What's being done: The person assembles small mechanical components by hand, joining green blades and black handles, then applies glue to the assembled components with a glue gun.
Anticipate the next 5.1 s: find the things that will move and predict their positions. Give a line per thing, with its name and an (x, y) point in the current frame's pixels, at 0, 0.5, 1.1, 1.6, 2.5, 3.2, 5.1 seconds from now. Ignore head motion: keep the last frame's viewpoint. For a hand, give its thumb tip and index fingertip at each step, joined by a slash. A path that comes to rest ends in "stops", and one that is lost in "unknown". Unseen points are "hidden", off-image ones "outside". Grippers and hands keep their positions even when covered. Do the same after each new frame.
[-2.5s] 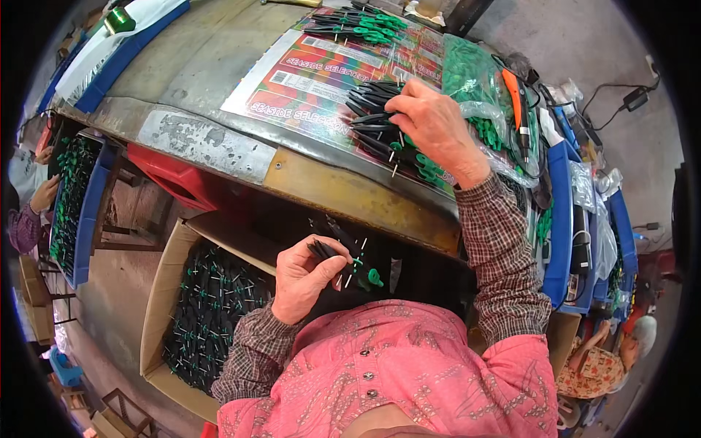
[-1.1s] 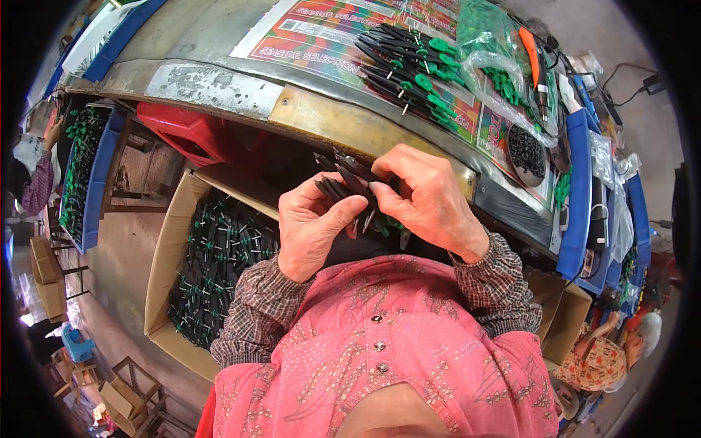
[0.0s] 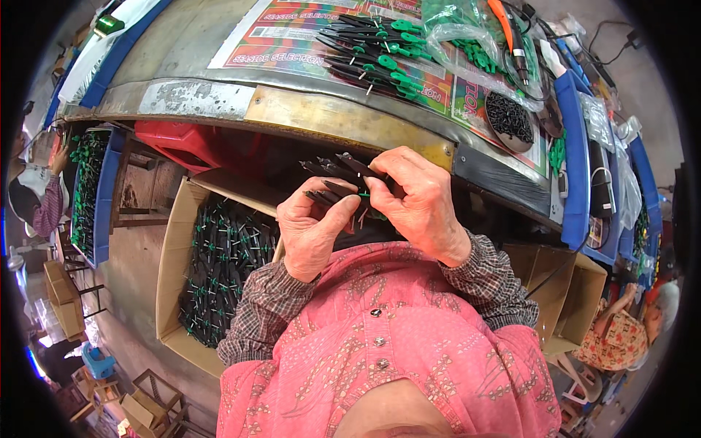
bunch of black and green clips: (353, 191) (338, 190) (378, 184) (500, 105) (665, 243) (568, 296) (506, 306)
left hand: (352, 198)/(350, 188) (328, 197)/(324, 181) (352, 216)/(347, 183) (444, 159)/(418, 109) (579, 195)/(597, 185) (510, 188)/(520, 191) unknown
right hand: (372, 186)/(377, 171) (385, 191)/(397, 160) (427, 211)/(402, 169) (560, 145)/(511, 87) unknown

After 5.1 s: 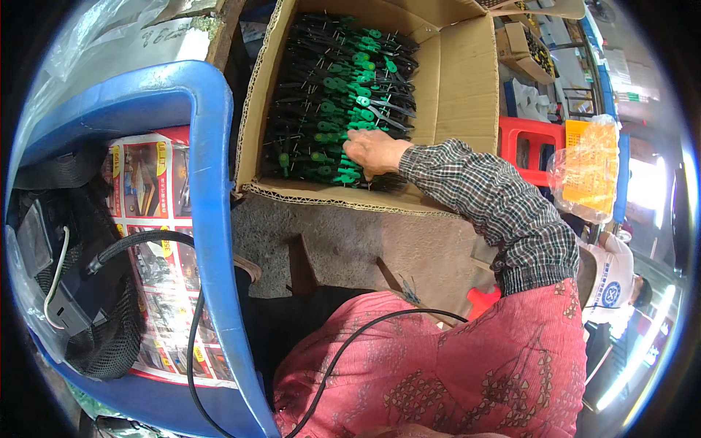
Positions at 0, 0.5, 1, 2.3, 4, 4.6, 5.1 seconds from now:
right hand: (370, 180)/(356, 155) (370, 164)/(367, 158) (375, 162)/(360, 151) outside outside outside outside

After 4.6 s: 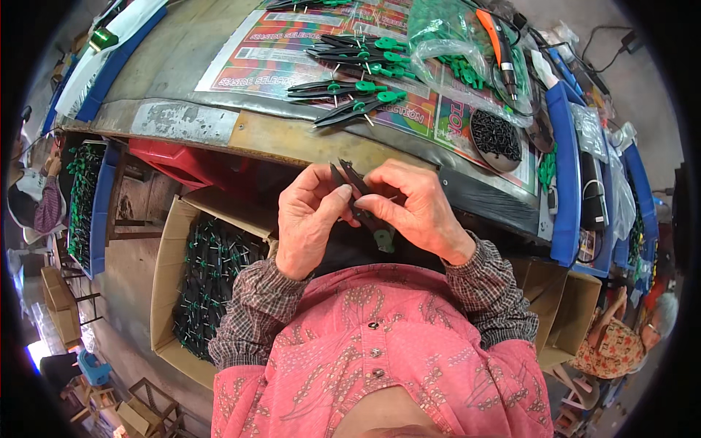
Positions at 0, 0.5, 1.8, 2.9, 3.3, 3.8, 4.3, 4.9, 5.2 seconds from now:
bunch of black and green clips: (364, 208) (361, 226) (322, 211) (349, 233) (360, 240) (351, 242) (347, 245) (340, 243) (327, 235)
left hand: (343, 185)/(348, 184) (340, 207)/(342, 207) (296, 199)/(301, 194) (340, 222)/(345, 218) (345, 231)/(351, 226) (334, 234)/(339, 230) (335, 243)/(339, 240) (329, 244)/(330, 237) (316, 237)/(317, 232)
right hand: (364, 202)/(371, 181) (363, 217)/(366, 211) (376, 126)/(372, 103) (359, 232)/(364, 217) (365, 234)/(365, 229) (356, 230)/(359, 229) (349, 238)/(353, 227) (344, 232)/(348, 225) (356, 170)/(360, 161)

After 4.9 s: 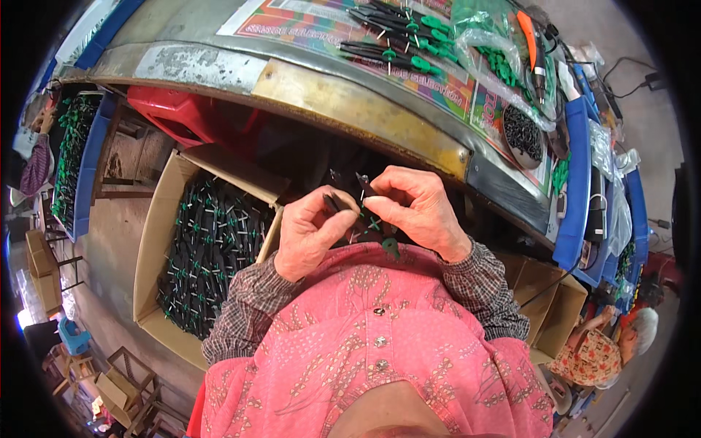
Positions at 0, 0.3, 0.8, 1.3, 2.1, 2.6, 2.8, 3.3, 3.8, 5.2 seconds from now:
bunch of black and green clips: (365, 217) (353, 207) (335, 188) (332, 181) (368, 209) (364, 211) (358, 204) (350, 190) (341, 184) (366, 210)
left hand: (353, 217)/(354, 210) (341, 208)/(341, 202) (316, 187)/(318, 183) (313, 177)/(317, 171) (363, 212)/(364, 204) (356, 212)/(359, 205) (350, 210)/(354, 201) (333, 192)/(338, 184) (326, 183)/(328, 179) (355, 212)/(357, 203)
right hand: (371, 205)/(374, 199) (398, 140)/(402, 132) (383, 64)/(386, 50) (392, 76)/(407, 65) (376, 212)/(378, 200) (376, 204)/(377, 202) (372, 203)/(374, 200) (413, 72)/(417, 64) (405, 39)/(410, 22) (376, 206)/(377, 199)

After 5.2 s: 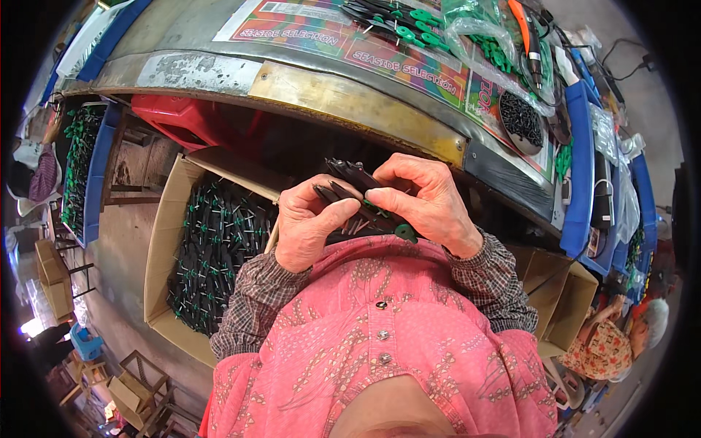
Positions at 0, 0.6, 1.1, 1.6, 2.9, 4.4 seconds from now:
bunch of black and green clips: (364, 201) (358, 195) (338, 183) (333, 173) (360, 207) (360, 208)
left hand: (354, 204)/(355, 195) (337, 200)/(337, 187) (321, 184)/(323, 175) (317, 174)/(317, 166) (360, 206)/(358, 197) (354, 203)/(349, 196)
right hand: (374, 197)/(374, 190) (369, 176)/(376, 164) (398, 20)/(400, 9) (394, 22)/(398, 5) (373, 212)/(371, 189) (374, 198)/(372, 195)

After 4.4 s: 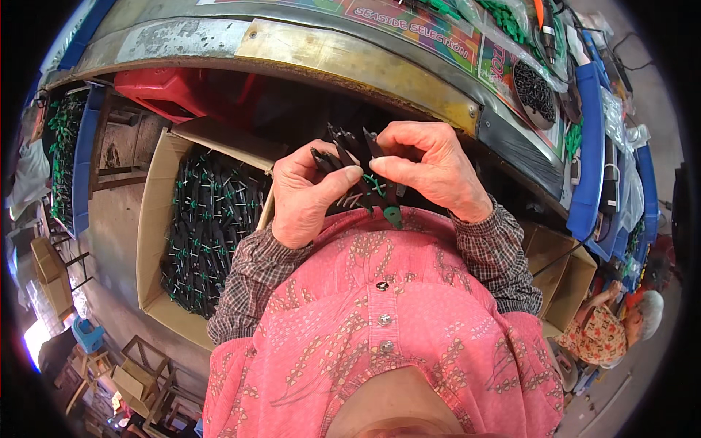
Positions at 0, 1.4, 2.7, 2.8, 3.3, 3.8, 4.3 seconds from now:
bunch of black and green clips: (361, 177) (365, 179) (405, 105) (424, 89) (629, 226) (610, 309) (557, 276)
left hand: (355, 172)/(349, 164) (351, 175)/(350, 163) (329, 76)/(336, 37) (323, 44)/(339, 1) (650, 205)/(659, 181) (615, 238)/(617, 232) (548, 172)/(553, 170)
right hand: (379, 166)/(375, 162) (375, 167)/(373, 159) (453, 182)/(424, 93) (481, 194)/(445, 82) (615, 268)/(622, 210) (608, 310)/(611, 300) (554, 277)/(557, 275)

